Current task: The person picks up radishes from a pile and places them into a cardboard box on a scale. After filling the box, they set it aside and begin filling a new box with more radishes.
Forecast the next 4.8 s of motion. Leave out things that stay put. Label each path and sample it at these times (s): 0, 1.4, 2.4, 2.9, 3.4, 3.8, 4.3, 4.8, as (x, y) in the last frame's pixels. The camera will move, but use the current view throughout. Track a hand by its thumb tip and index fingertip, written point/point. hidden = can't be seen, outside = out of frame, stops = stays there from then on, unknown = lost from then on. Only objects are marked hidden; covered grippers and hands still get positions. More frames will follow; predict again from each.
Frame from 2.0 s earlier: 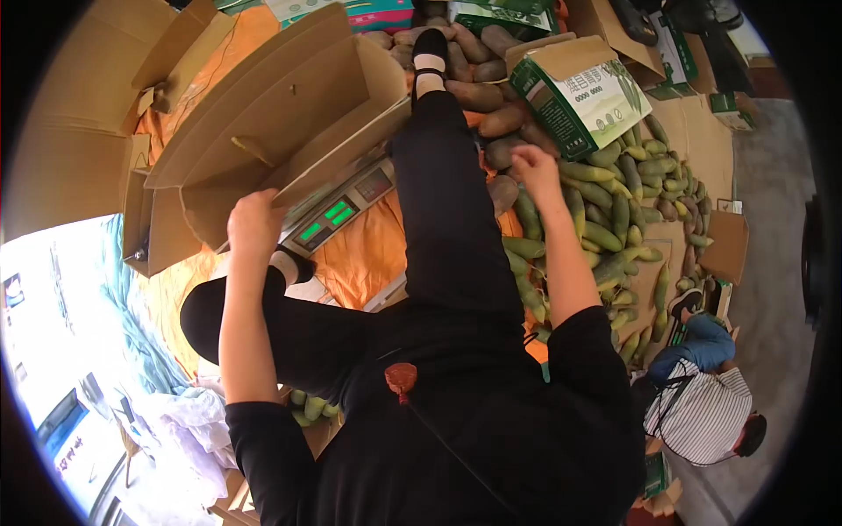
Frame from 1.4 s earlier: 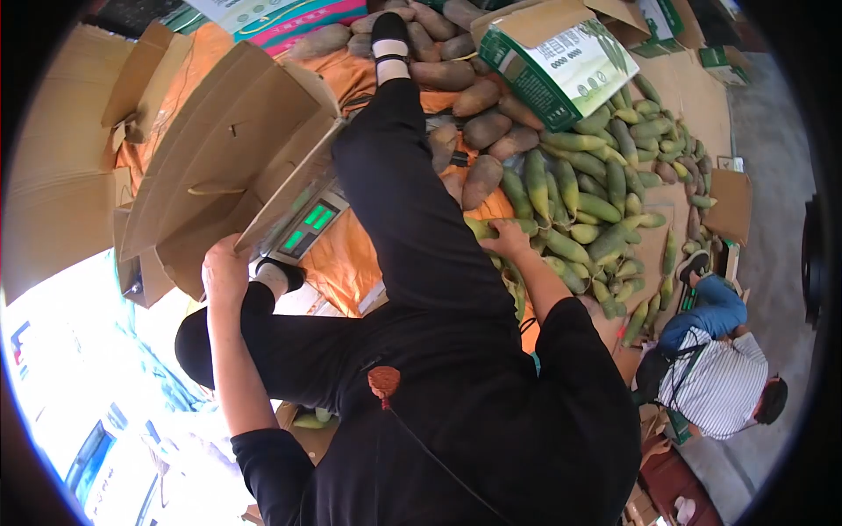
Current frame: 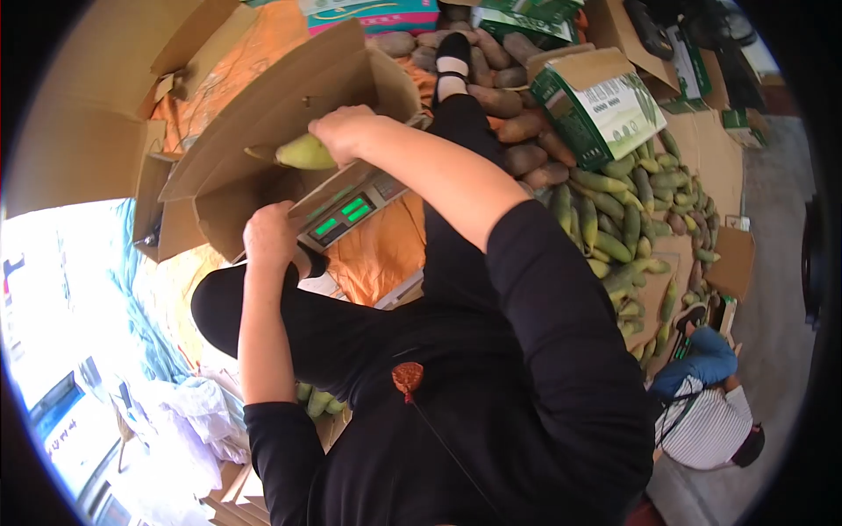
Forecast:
pale green radish: (308, 153) (340, 164) stops
green radish: hidden hidden (305, 145) (356, 129) stops
curved green radish: (562, 216) (562, 216) (562, 216) (562, 216) (562, 216) (562, 214) (564, 210) (546, 110)
right hand: (341, 167)/(324, 136) (518, 252)/(519, 239) (318, 146)/(296, 121) (428, 78)/(428, 52) (530, 251)/(535, 243) (556, 238)/(565, 241) (579, 220)/(585, 221) (605, 125)/(607, 116)

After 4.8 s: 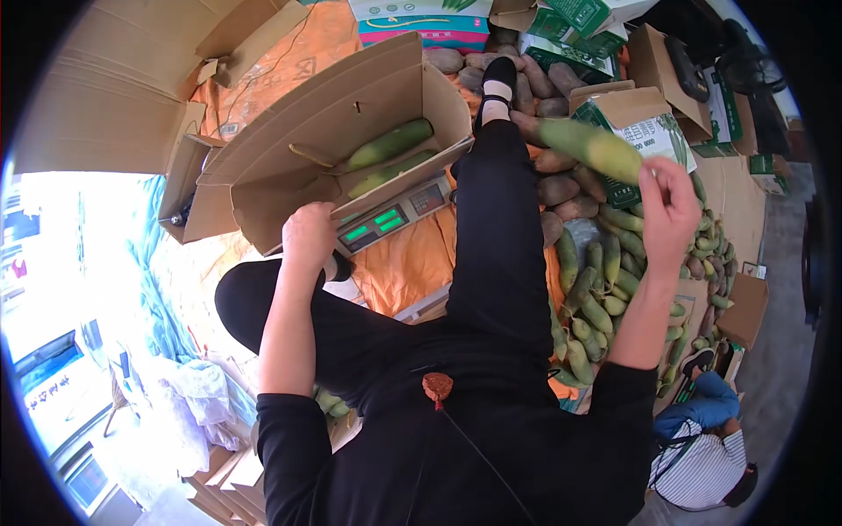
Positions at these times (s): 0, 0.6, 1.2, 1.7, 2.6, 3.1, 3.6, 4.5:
curved green radish: (589, 149) (335, 168) stops
green radish: hidden hidden (583, 290) (583, 287) (494, 47) (365, 184) stops
right hand: (646, 171)/(648, 163) (364, 153)/(352, 138) (585, 285)/(587, 281) (578, 307)/(578, 300) (527, 54)/outside (337, 156)/(341, 132) (559, 198)/(559, 190) (522, 302)/(531, 288)

